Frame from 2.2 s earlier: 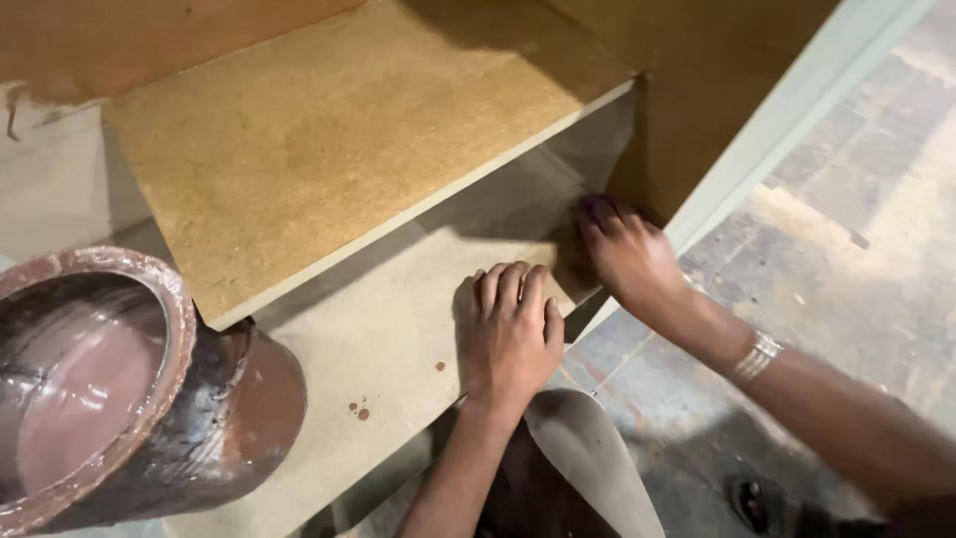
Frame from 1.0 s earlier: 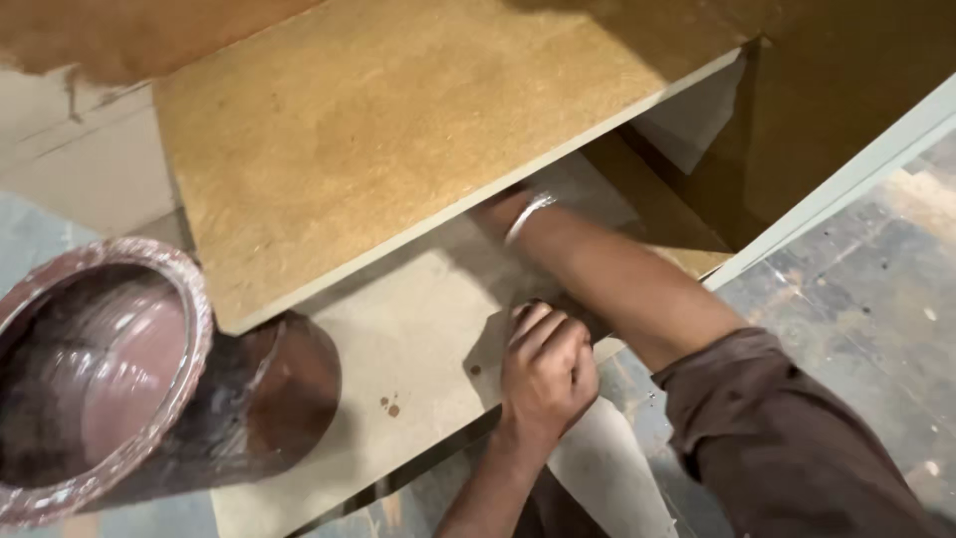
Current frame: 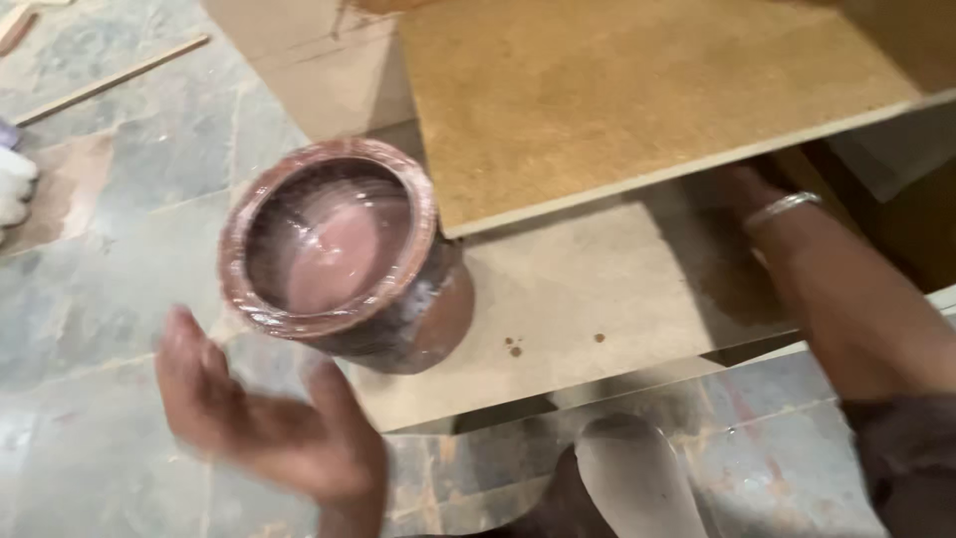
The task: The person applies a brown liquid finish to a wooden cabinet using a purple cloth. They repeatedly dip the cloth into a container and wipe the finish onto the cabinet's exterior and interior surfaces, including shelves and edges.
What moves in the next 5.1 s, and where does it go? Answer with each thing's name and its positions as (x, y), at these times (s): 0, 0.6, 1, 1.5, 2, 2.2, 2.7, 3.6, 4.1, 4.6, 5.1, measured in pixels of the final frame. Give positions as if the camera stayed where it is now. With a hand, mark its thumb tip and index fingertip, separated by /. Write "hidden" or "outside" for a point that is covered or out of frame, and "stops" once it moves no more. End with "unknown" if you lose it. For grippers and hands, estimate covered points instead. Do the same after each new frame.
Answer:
purple striped cloth: hidden (662, 332) outside outside outside outside outside (612, 358) (856, 322) outside outside
open metal can of brown finish: (347, 257) (350, 283) (480, 493) outside outside outside outside outside stops
left hand: (340, 368)/(262, 347) (281, 332)/(251, 239) (358, 499)/(365, 364) outside/(666, 502) outside/(663, 508) outside/(652, 502) outside/(685, 485) (401, 422)/(393, 365) (435, 448)/(443, 398) (539, 418)/(553, 375) (561, 415)/(574, 374)
right hand: (669, 134)/(670, 114) (703, 329)/(666, 285) outside/(818, 457) outside outside outside outside (561, 368)/(569, 337) (775, 329)/(832, 300) (907, 320)/outside outside

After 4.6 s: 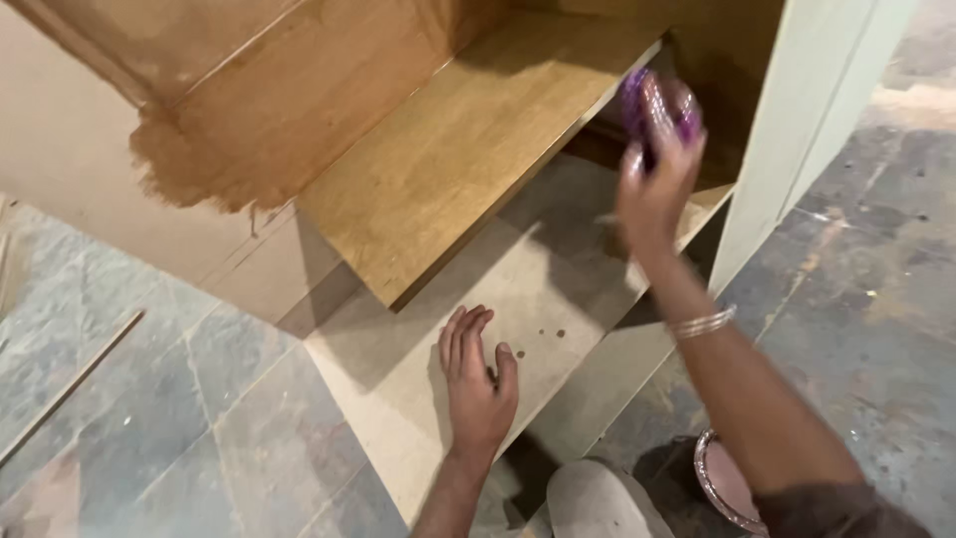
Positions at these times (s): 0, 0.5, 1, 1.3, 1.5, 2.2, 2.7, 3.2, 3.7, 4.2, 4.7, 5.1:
purple striped cloth: (651, 105) (668, 80) (660, 46) (499, 222) (419, 306) (244, 242) (242, 201) (202, 226) (229, 225) (294, 261) (240, 197) outside
left hand: (502, 349)/(490, 316) (516, 340)/(507, 310) (509, 341)/(501, 317) (474, 346)/(464, 319) (396, 359)/(381, 335) (366, 348)/(347, 324) (372, 353)/(364, 338) (376, 355)/(368, 341) (374, 353)/(368, 342) (367, 356)/(357, 340) (376, 357)/(365, 335) (378, 359)/(373, 338)
right hand: (627, 156)/(639, 103) (642, 129)/(652, 80) (641, 82)/(652, 37) (490, 262)/(481, 222) (418, 309)/(387, 264) (279, 284)/(288, 263) (261, 224)/(248, 189) (237, 249)/(230, 241) (248, 235)/(247, 234) (310, 262)/(286, 268) (264, 189)/(238, 185) (456, 13)/outside

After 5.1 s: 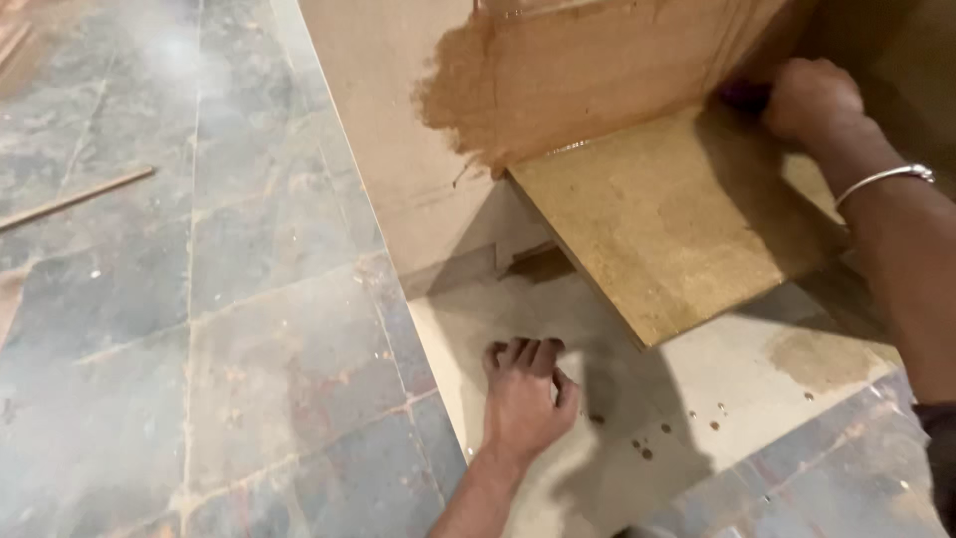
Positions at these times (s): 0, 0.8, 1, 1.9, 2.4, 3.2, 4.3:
purple striped cloth: (747, 97) outside outside outside (825, 448) (832, 450) (924, 415)
left hand: (558, 377)/(559, 354) (676, 456)/(669, 416) (686, 458)/(673, 417) (716, 452)/(710, 419) (815, 444)/(795, 417) (833, 479)/(808, 440) (800, 490)/(782, 451)
right hand: (753, 118)/(754, 96) outside outside outside (841, 449)/(832, 433) (847, 439)/(858, 434) (910, 427)/(939, 396)

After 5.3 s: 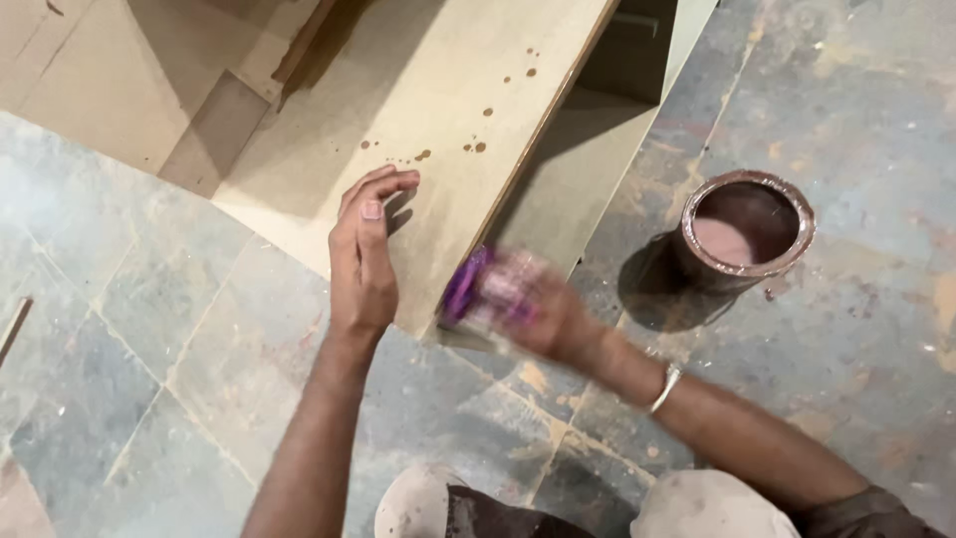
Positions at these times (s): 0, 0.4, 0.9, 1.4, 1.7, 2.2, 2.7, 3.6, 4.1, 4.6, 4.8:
purple striped cloth: (481, 288) (464, 315) (480, 341) (513, 375) (495, 357) (495, 347) (543, 370) (544, 402) (526, 390) (579, 337) (567, 347)
left hand: (369, 199)/(415, 184) (359, 207)/(412, 193) (359, 232)/(415, 217) (391, 245)/(443, 236) (415, 230)/(457, 224) (432, 246)/(459, 229) (454, 245)/(478, 225) (494, 269)/(501, 239) (517, 274)/(514, 237) (536, 272)/(532, 234) (534, 258)/(534, 220)
right hand: (489, 281)/(485, 283) (472, 317)/(460, 320) (478, 365)/(474, 366) (520, 395)/(500, 366) (495, 375)/(491, 345) (497, 368)/(493, 341) (541, 380)/(546, 364) (546, 397)/(550, 385) (525, 386)/(520, 351) (577, 339)/(578, 329) (566, 348)/(566, 342)

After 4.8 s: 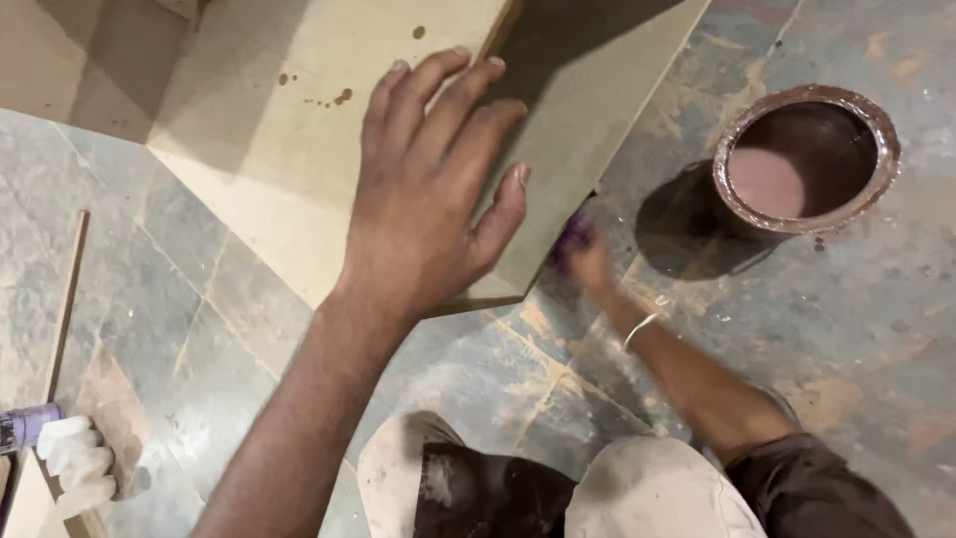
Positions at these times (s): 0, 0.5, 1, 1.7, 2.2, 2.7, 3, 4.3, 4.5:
purple striped cloth: (571, 239) (612, 155) (744, 123) (883, 155) (676, 241) (611, 164) (654, 85) outside outside
open metal can of brown finish: (799, 164) (799, 164) (799, 164) (756, 142) (800, 178) stops
left hand: (514, 168)/(511, 111) (549, 164)/(550, 103) (666, 151)/(668, 97) (727, 137)/(698, 128) (769, 116)/(738, 103) (736, 26)/outside (742, 72)/(752, 25) (688, 107)/(694, 76) (686, 111)/(691, 80)
right hand: (569, 241)/(570, 234) (603, 165)/(615, 148) (730, 158)/(736, 124) (912, 145)/(875, 132) (678, 209)/(660, 205) (609, 164)/(615, 151) (652, 85)/(662, 72) outside outside

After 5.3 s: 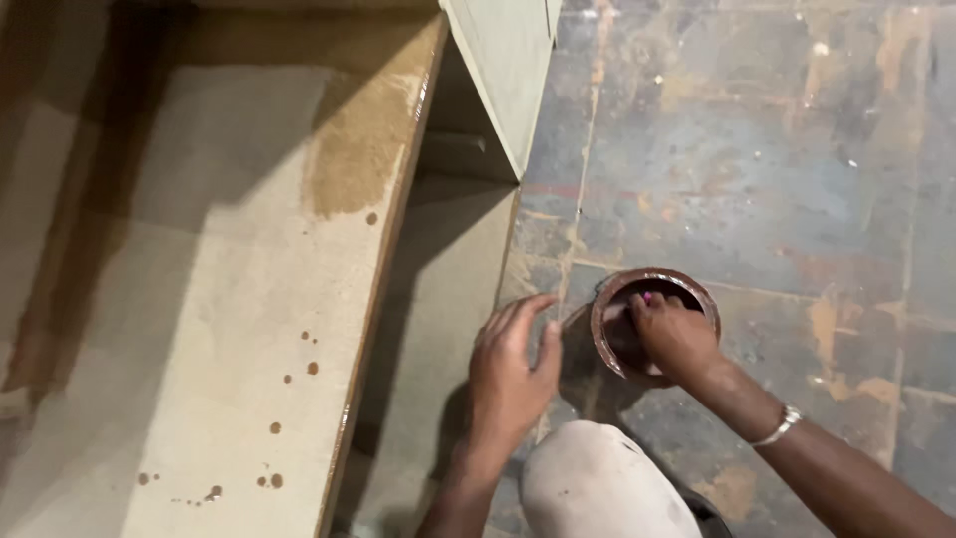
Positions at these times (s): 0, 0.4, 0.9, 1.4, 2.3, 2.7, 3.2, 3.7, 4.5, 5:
purple striped cloth: (645, 303) (741, 340) (632, 261) outside outside (443, 97) (463, 131) (456, 148) (494, 215) (506, 234)
left hand: (550, 326)/(547, 298) (563, 353)/(555, 306) (420, 264)/(382, 222) (443, 290)/(401, 229) (434, 287)/(399, 228) (432, 276)/(398, 217) (435, 264)/(408, 204) (433, 262)/(411, 198) (438, 255)/(411, 176) (441, 259)/(417, 179)
right hand: (652, 338)/(637, 302) (745, 340)/(719, 315) (662, 240)/(628, 221) outside outside (422, 89)/(431, 67) (455, 141)/(468, 118) (456, 164)/(463, 142) (492, 243)/(494, 209) (510, 256)/(504, 231)

